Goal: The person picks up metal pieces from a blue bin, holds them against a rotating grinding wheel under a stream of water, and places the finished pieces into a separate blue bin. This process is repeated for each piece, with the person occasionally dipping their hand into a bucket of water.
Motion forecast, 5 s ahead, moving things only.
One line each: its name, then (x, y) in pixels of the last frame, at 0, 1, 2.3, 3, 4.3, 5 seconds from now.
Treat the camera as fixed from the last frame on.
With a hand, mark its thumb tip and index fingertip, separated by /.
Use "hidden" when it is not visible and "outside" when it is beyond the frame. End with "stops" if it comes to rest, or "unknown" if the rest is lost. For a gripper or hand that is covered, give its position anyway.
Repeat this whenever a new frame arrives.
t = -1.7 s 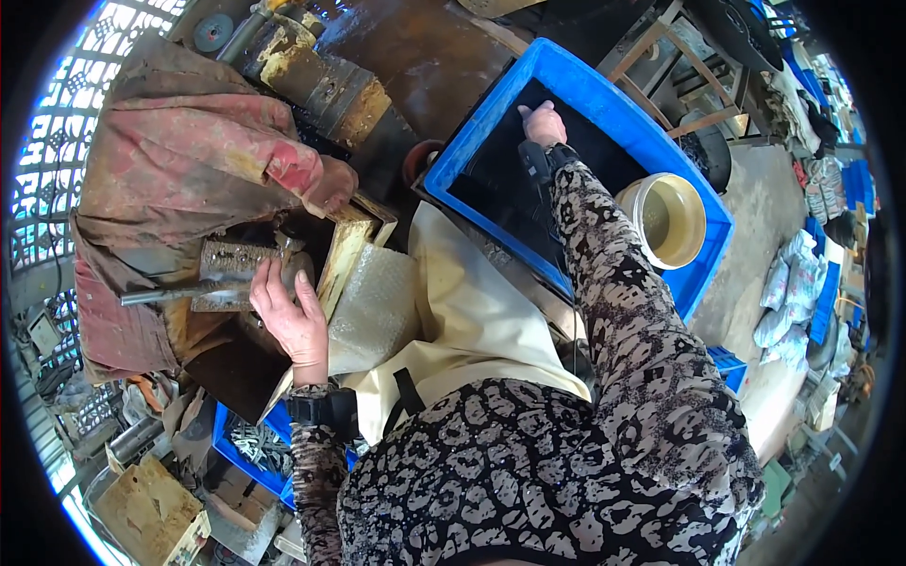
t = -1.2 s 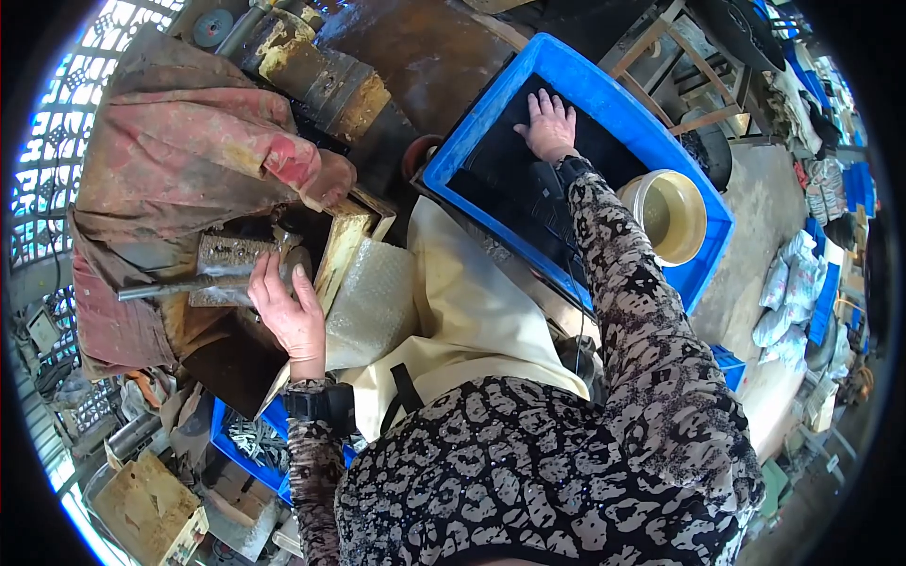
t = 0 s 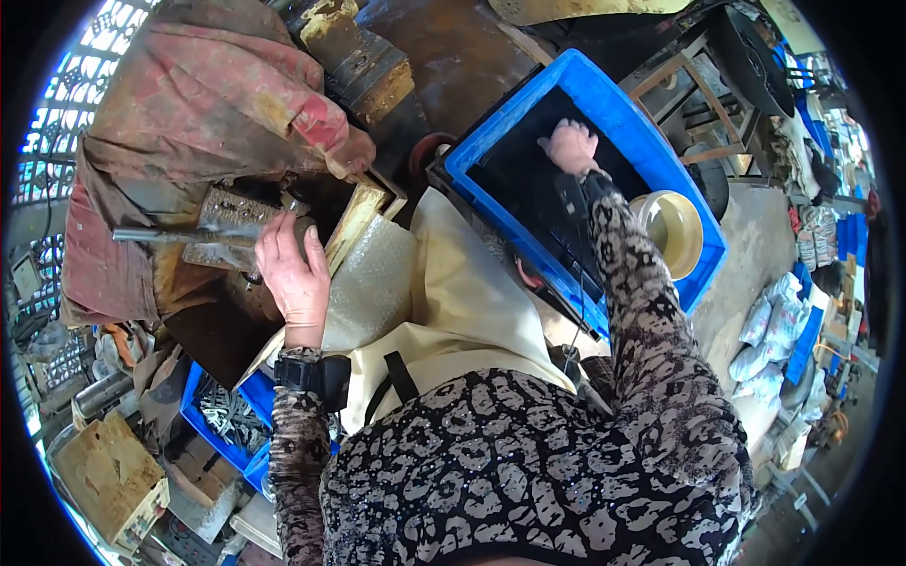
hinged metal grinding jig with lever handle: (229, 235) (233, 303) (253, 243) (246, 249) (227, 275) (226, 326)
flat metal blade blank: hidden hidden hidden hidden (251, 452) (187, 311)
left hand: (312, 230)/(293, 212) (253, 362)/(239, 356) (272, 454)/(263, 453) (251, 419)/(248, 416) (261, 462)/(252, 456) (203, 332)/(201, 321)
right hand: (543, 139)/(568, 119) (376, 195)/(394, 156) (117, 222)/(124, 179) (134, 224)/(129, 203) (87, 259)/(66, 248) (252, 396)/(227, 399)

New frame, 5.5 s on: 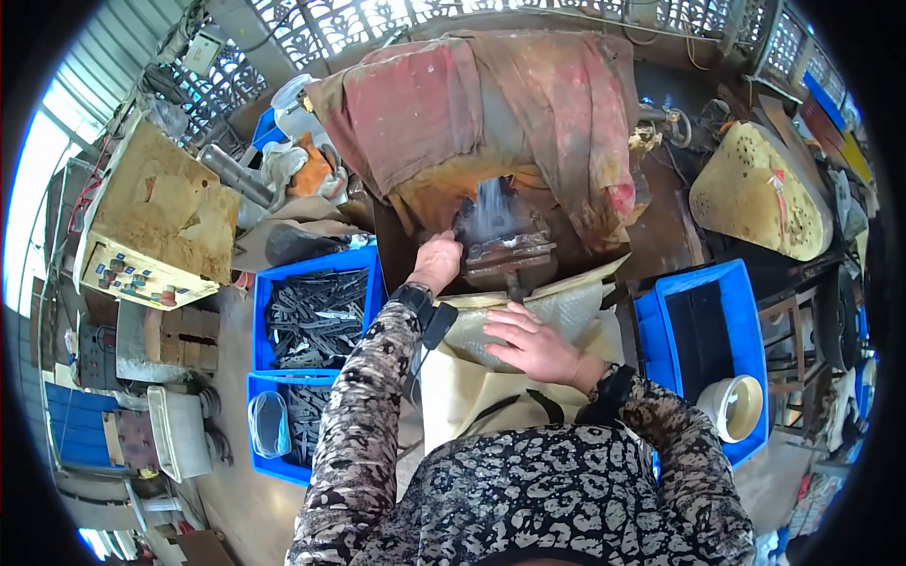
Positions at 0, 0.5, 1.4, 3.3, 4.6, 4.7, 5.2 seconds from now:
hinged metal grinding jig with lever handle: (508, 259) (501, 274) (501, 274) (501, 274) (518, 255) (516, 254) (517, 236)
flat metal blade blank: hidden hidden (510, 100) (563, 275) (673, 314) (669, 307) (671, 307)
flat metal blade blank: (459, 226) (450, 230) (433, 240) (475, 235) hidden hidden hidden
left hand: (453, 253)/(455, 252) (450, 263)/(450, 266) (426, 272)/(423, 242) (456, 248)/(467, 239) (511, 328)/(530, 309) (525, 342)/(539, 323) (499, 189)/(488, 175)
right hand: (504, 356)/(490, 349) (487, 271)/(485, 255) (514, 122)/(516, 123) (588, 259)/(552, 281) (671, 317)/(675, 314) (667, 318)/(670, 317) (669, 317)/(668, 319)

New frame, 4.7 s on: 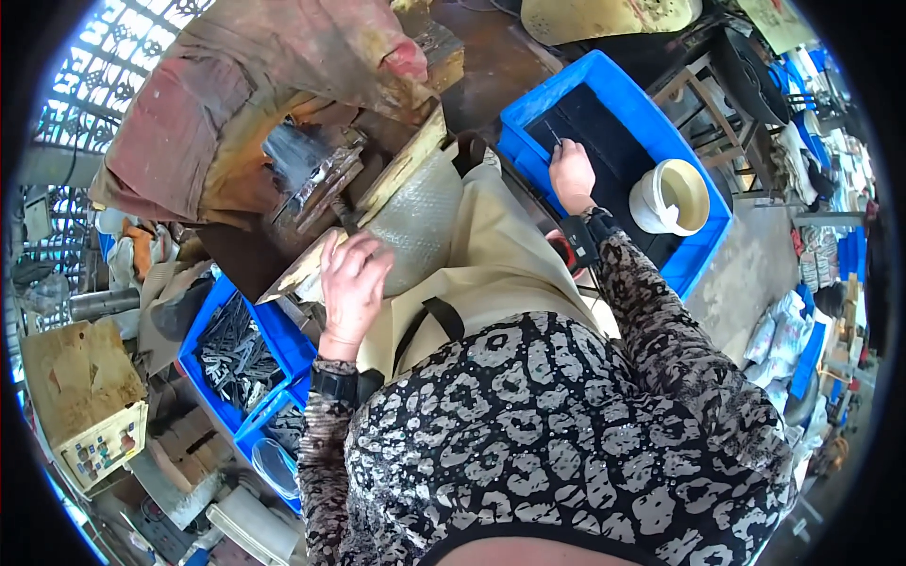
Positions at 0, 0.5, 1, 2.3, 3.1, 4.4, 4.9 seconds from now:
hinged metal grinding jig with lever handle: (328, 188) (310, 175) (296, 156) stops
flat metal blade blank: (553, 136) (555, 135) (561, 138) (581, 131) (577, 130) stops
flat metal blade blank: hidden hidden hidden hidden hidden (223, 401) (256, 226)
left hand: (392, 273)/(390, 246) (260, 144)/(243, 140) (216, 100)/(202, 105) (257, 380)/(249, 374) (261, 390)/(260, 388) (236, 395)/(237, 390) (269, 268)/(249, 250)
right hand: (557, 148)/(561, 145) (557, 147)/(559, 149) (567, 150)/(570, 150) (580, 143)/(586, 144) stops

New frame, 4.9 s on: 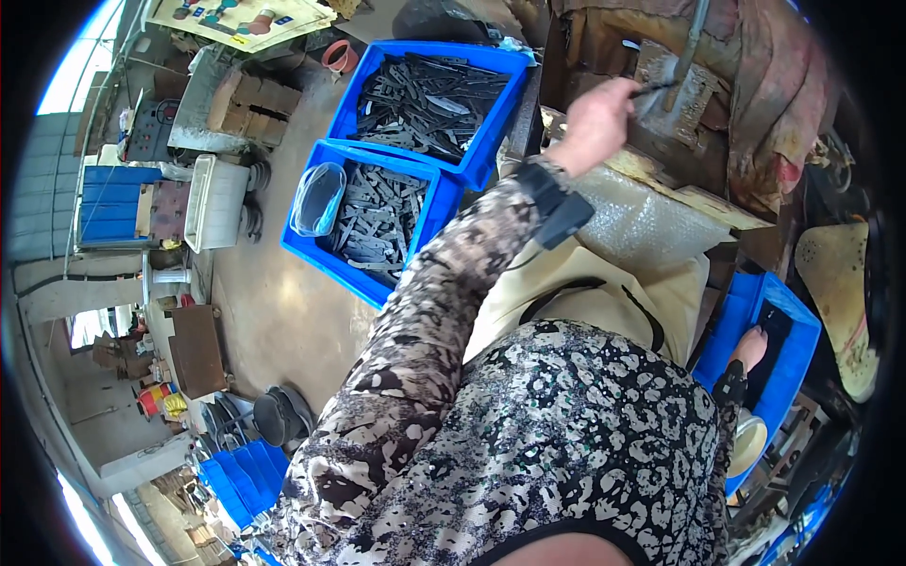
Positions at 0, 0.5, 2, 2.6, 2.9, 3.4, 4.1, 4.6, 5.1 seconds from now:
flat metal blade blank: (766, 318) (764, 315) (765, 312) (767, 319) (772, 326) (771, 335) (769, 347) (794, 323) (773, 228)
flat metal blade blank: (653, 88) (646, 103) (652, 112) (635, 95) hidden hidden hidden hidden hidden
flat metal blade blank: hidden hidden hidden hidden hidden hidden hidden (418, 98) (503, 100)
left hand: (611, 108)/(626, 84) (627, 128)/(637, 125) (640, 138)/(639, 138) (619, 128)/(622, 127) (419, 98)/(420, 88) (371, 94)/(370, 96) (366, 116)/(369, 122) (409, 132)/(411, 134) (486, 124)/(488, 126)
right hand: (757, 324)/(754, 327) (756, 324)/(752, 327) (756, 331)/(753, 332) (757, 336)/(754, 337) (757, 340)/(757, 342) (758, 344)/(757, 345) (760, 344)/(758, 347) (784, 322)/(784, 317) (761, 238)/(756, 232)

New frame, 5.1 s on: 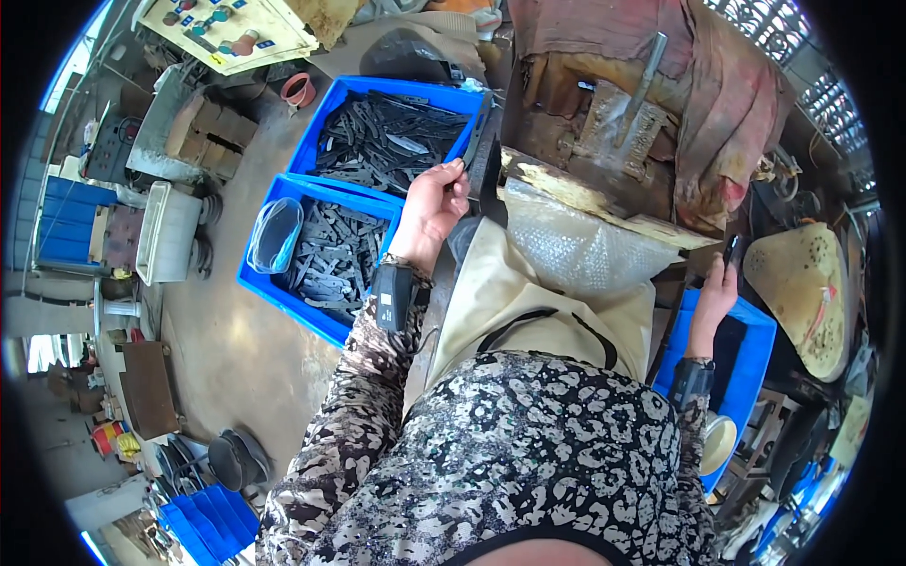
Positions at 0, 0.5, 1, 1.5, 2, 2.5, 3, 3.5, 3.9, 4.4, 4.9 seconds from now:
hinged metal grinding jig with lever handle: (623, 130) (623, 130) (623, 130) (623, 130) (623, 130) (623, 130) (623, 130) (631, 131) (637, 129) stops
flat metal blade blank: (732, 250) (723, 265) (639, 163) (637, 166) (678, 165) (697, 149) (714, 71) (670, 23) stops
flat metal blade blank: (474, 139) (407, 166) (619, 162) (625, 162) (602, 135) (603, 128) (573, 110) stops
left hand: (456, 163)/(458, 165) (405, 172)/(407, 175) (582, 179)/(582, 184) (602, 190)/(606, 175) (580, 154)/(588, 153) (576, 146)/(578, 140) (556, 121)/(557, 114) (548, 128)/(562, 106) (552, 122)/(565, 103) (554, 119)/(564, 113) (551, 121)/(563, 116)
right hand: (720, 261)/(715, 256) (710, 271)/(704, 271) (629, 171)/(625, 170) (625, 177)/(620, 178) (664, 176)/(653, 173) (679, 155)/(673, 153) (696, 73)/(697, 73) (667, 31)/(672, 34) stops

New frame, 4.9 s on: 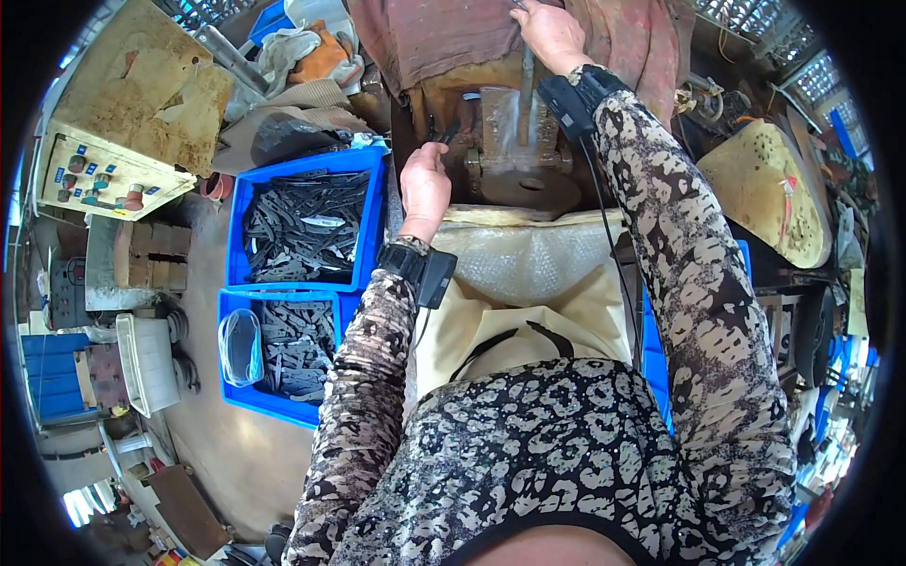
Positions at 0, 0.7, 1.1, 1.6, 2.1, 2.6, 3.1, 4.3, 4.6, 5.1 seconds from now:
hinged metal grinding jig with lever handle: (521, 130) (570, 192) (584, 200) (623, 208) (623, 208) (623, 208) (623, 208) (546, 138) (527, 130) (529, 131)
flat metal blade blank: (518, 4) (550, 255) (540, 276) (609, 177) (574, 155) (590, 147) (575, 229) (556, 41) (531, 9) (562, 41)
flat metal blade blank: (449, 134) (472, 131) (475, 137) (501, 129) (521, 150) (535, 168) (494, 143) (474, 123) (470, 130) (474, 136)
left hand: (434, 161)/(443, 151) (462, 151)/(469, 145) (465, 159)/(466, 159) (474, 157)/(470, 158) (523, 186)/(521, 177) (514, 185)/(519, 172) (474, 156)/(487, 151) (464, 181)/(472, 139) (460, 183)/(470, 142) (464, 183)/(477, 150)
right hand: (513, 13)/(526, 17) (556, 253)/(557, 241) (543, 281)/(542, 267) (581, 197)/(578, 198) (560, 148)/(558, 147) (570, 154)/(571, 162) (561, 240)/(556, 229) (541, 59)/(554, 43) (520, 23)/(532, 15) (549, 54)/(538, 46)

